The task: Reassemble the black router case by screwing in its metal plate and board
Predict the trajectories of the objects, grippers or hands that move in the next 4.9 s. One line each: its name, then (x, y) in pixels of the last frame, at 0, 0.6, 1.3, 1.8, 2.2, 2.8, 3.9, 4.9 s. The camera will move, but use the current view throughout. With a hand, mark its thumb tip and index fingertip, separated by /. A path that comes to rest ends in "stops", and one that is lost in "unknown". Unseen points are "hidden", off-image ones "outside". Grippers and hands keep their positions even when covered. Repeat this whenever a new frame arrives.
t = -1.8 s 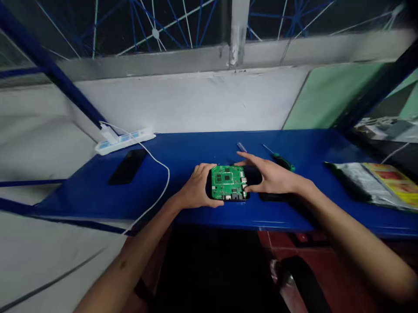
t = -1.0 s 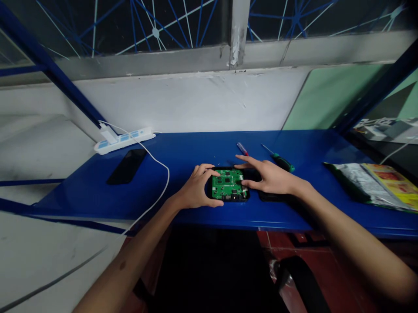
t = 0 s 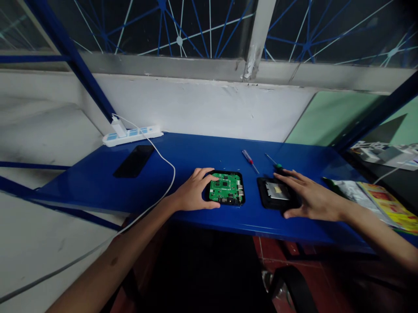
black router cover with metal plate and label: (277, 193) (248, 175) (231, 168) (232, 169) (232, 170) (233, 169) (239, 165) (232, 168)
left hand: (218, 208)/(219, 181) (222, 207)/(219, 172) (229, 191)/(228, 147) (231, 191)/(229, 150) (230, 191)/(227, 153) (226, 189)/(224, 152) (241, 196)/(235, 141) (227, 188)/(226, 148)
right hand: (285, 214)/(274, 174) (254, 195)/(254, 149) (233, 190)/(240, 144) (233, 191)/(239, 146) (238, 193)/(241, 148) (236, 191)/(245, 145) (233, 194)/(245, 145) (237, 189)/(247, 144)

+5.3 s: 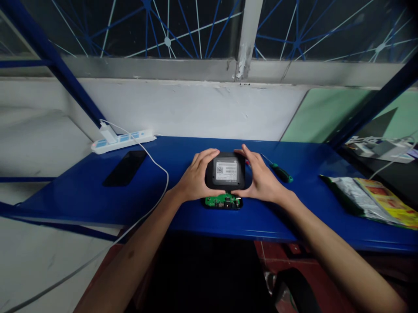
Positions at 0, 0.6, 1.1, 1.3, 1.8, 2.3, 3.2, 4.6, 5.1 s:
black router cover with metal plate and label: (227, 171) (226, 181) (224, 189) stops
left hand: (223, 191)/(219, 152) (223, 202)/(222, 158) (219, 212)/(220, 171) (219, 212)/(219, 171) (220, 207)/(219, 175) (221, 209)/(218, 176) (219, 204)/(218, 181) (222, 211)/(218, 180) (222, 211)/(219, 180)
right hand: (233, 193)/(244, 144) (233, 204)/(234, 153) (233, 214)/(227, 162) (232, 213)/(226, 162) (231, 216)/(225, 164) (231, 216)/(224, 167) (241, 159)/(241, 152) (259, 150)/(263, 147) (263, 148)/(267, 146)

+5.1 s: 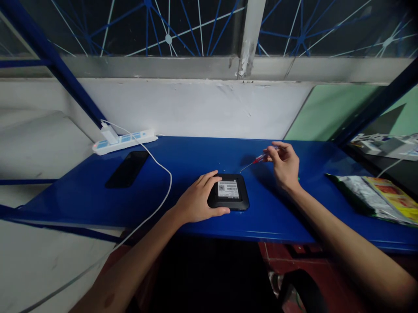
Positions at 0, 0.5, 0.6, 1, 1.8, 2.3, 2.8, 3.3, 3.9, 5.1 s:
red and clear-handled screwdriver: (256, 161) (253, 164) (252, 165) (253, 165) (255, 164) (249, 161) (241, 163) (245, 163) (249, 174) (243, 161)
right hand: (269, 147)/(272, 144) (264, 150)/(267, 147) (263, 150)/(267, 147) (264, 150)/(266, 148) (265, 150)/(268, 146) (262, 151)/(263, 148) (251, 160)/(255, 155) (255, 157)/(259, 150) (252, 160)/(252, 154) (256, 156)/(262, 152)

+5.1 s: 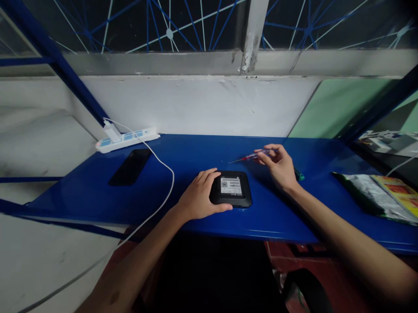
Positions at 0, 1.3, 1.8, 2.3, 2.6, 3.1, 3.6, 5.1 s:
red and clear-handled screwdriver: (246, 158) (239, 158) (240, 165) (236, 174) (235, 175) (243, 168) (254, 162) (254, 163)
right hand: (259, 153)/(266, 149) (249, 157)/(256, 153) (252, 155)/(256, 151) (246, 162)/(248, 158) (245, 163)/(247, 159) (254, 155)/(257, 150) (265, 148)/(268, 140) (264, 152)/(261, 140)

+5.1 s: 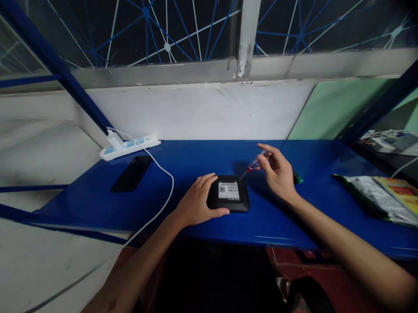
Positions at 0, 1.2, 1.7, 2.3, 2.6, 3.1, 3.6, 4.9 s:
red and clear-handled screwdriver: (251, 168) (250, 167) (250, 168) (251, 167) (250, 167) (251, 167) (250, 176) (251, 179)
right hand: (260, 157)/(257, 145) (265, 157)/(260, 141) (262, 157)/(261, 141) (258, 159)/(261, 144) (261, 159)/(261, 141) (258, 159)/(264, 141) (253, 164)/(256, 149) (255, 162)/(253, 154)

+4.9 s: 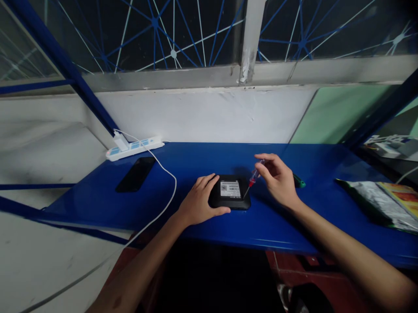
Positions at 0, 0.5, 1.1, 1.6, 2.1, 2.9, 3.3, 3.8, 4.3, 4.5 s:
red and clear-handled screwdriver: (252, 182) (252, 181) (251, 182) (251, 183) (252, 182) (251, 183) (245, 177) (226, 179) stops
right hand: (256, 165)/(255, 158) (263, 163)/(254, 154) (261, 163)/(254, 154) (262, 164)/(254, 158) (256, 165)/(255, 155) (257, 166)/(253, 158) (250, 163)/(251, 148) (231, 168)/(231, 154) (235, 169)/(233, 158) (239, 168)/(233, 156)

